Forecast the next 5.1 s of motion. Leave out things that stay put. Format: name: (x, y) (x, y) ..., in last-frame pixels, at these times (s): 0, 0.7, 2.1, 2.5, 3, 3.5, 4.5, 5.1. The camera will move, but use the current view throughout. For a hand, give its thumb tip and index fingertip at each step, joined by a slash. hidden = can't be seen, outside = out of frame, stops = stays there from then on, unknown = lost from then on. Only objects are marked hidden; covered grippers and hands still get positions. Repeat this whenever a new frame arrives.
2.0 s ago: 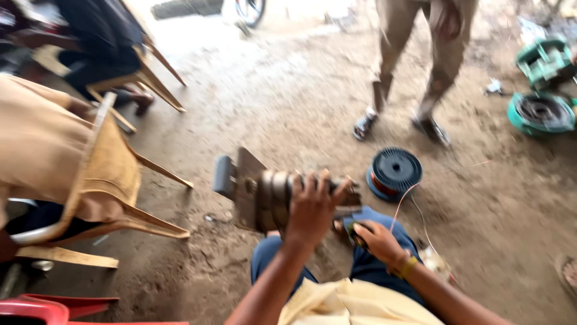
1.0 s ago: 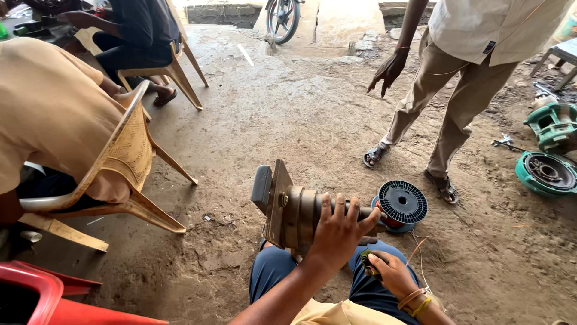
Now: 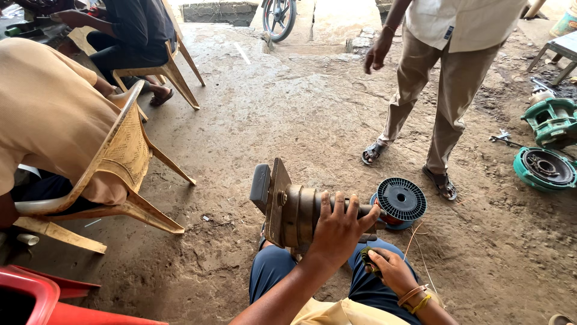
left hand: (360, 225)/(377, 205) (360, 224)/(376, 205) (361, 224)/(377, 205) (360, 223)/(375, 203) (362, 230)/(372, 207) (347, 223)/(367, 205) stops

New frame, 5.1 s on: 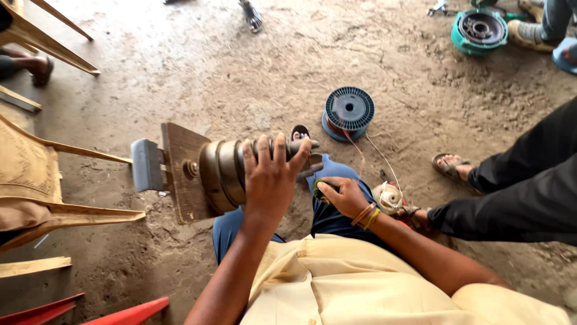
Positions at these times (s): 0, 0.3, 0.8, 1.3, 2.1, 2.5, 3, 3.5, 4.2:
small dark green cloth: (321, 190) (321, 189) (320, 188) (318, 188) (317, 187) (316, 187) (316, 186) (330, 187) (333, 177)
left hand: (289, 164)/(305, 137) (289, 163)/(304, 137) (288, 163)/(304, 137) (286, 162)/(302, 136) (287, 164)/(303, 135) (286, 165)/(302, 136) (284, 162)/(301, 134) (303, 161)/(315, 137) (303, 161)/(314, 136)
right hand: (320, 186)/(319, 184) (321, 184)/(319, 182) (320, 184)/(317, 184) (318, 183)/(314, 183) (316, 183)/(310, 183) (316, 182)/(312, 183) (315, 183)/(313, 181) (330, 180)/(327, 181) (331, 169)/(328, 170)

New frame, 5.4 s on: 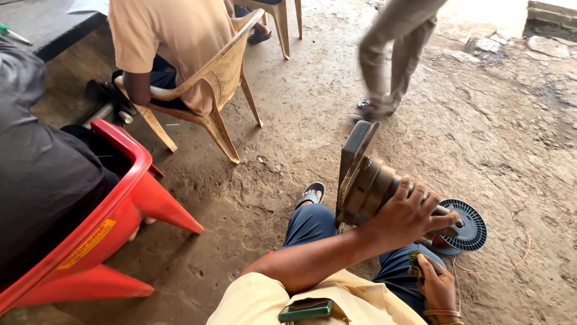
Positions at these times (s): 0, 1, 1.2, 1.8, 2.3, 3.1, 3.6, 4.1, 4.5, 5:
small dark green cloth: (415, 265) (411, 263) (411, 263) (411, 264) (411, 264) (410, 264) (410, 263) (403, 263) (389, 252) (392, 257)
left hand: (436, 232)/(461, 214) (428, 221)/(456, 213) (429, 223)/(456, 214) (429, 222)/(457, 215) (429, 223)/(457, 214) (428, 223)/(456, 215) (429, 221)/(457, 213) (418, 217)/(447, 210) (403, 216)/(432, 210) (390, 231)/(427, 214)
right hand: (423, 258)/(415, 255) (419, 257)/(411, 254) (419, 257)/(411, 255) (419, 258)/(411, 255) (419, 259)/(412, 256) (418, 258)/(410, 255) (418, 258)/(410, 254) (408, 257)/(401, 256) (397, 256)/(390, 256) (397, 256)/(388, 258)

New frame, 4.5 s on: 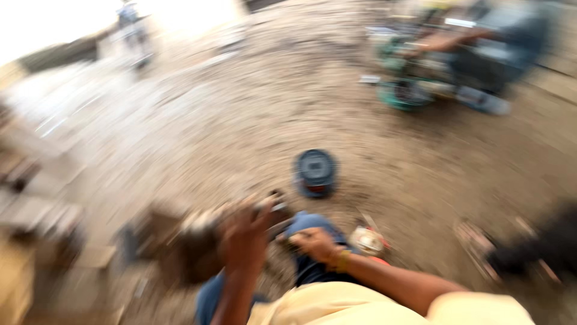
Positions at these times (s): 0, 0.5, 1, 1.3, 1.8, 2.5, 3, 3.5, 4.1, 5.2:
left hand: (258, 224)/(269, 201) (264, 241)/(270, 206) (261, 250)/(267, 209) (264, 239)/(268, 209) (260, 238)/(266, 209) (257, 235)/(266, 209) (255, 234)/(266, 209) (256, 235)/(266, 209) (259, 237)/(266, 210) (260, 239)/(267, 210)
right hand: (295, 239)/(294, 242) (294, 241)/(292, 247) (293, 238)/(289, 245) (289, 242)/(289, 252) stops

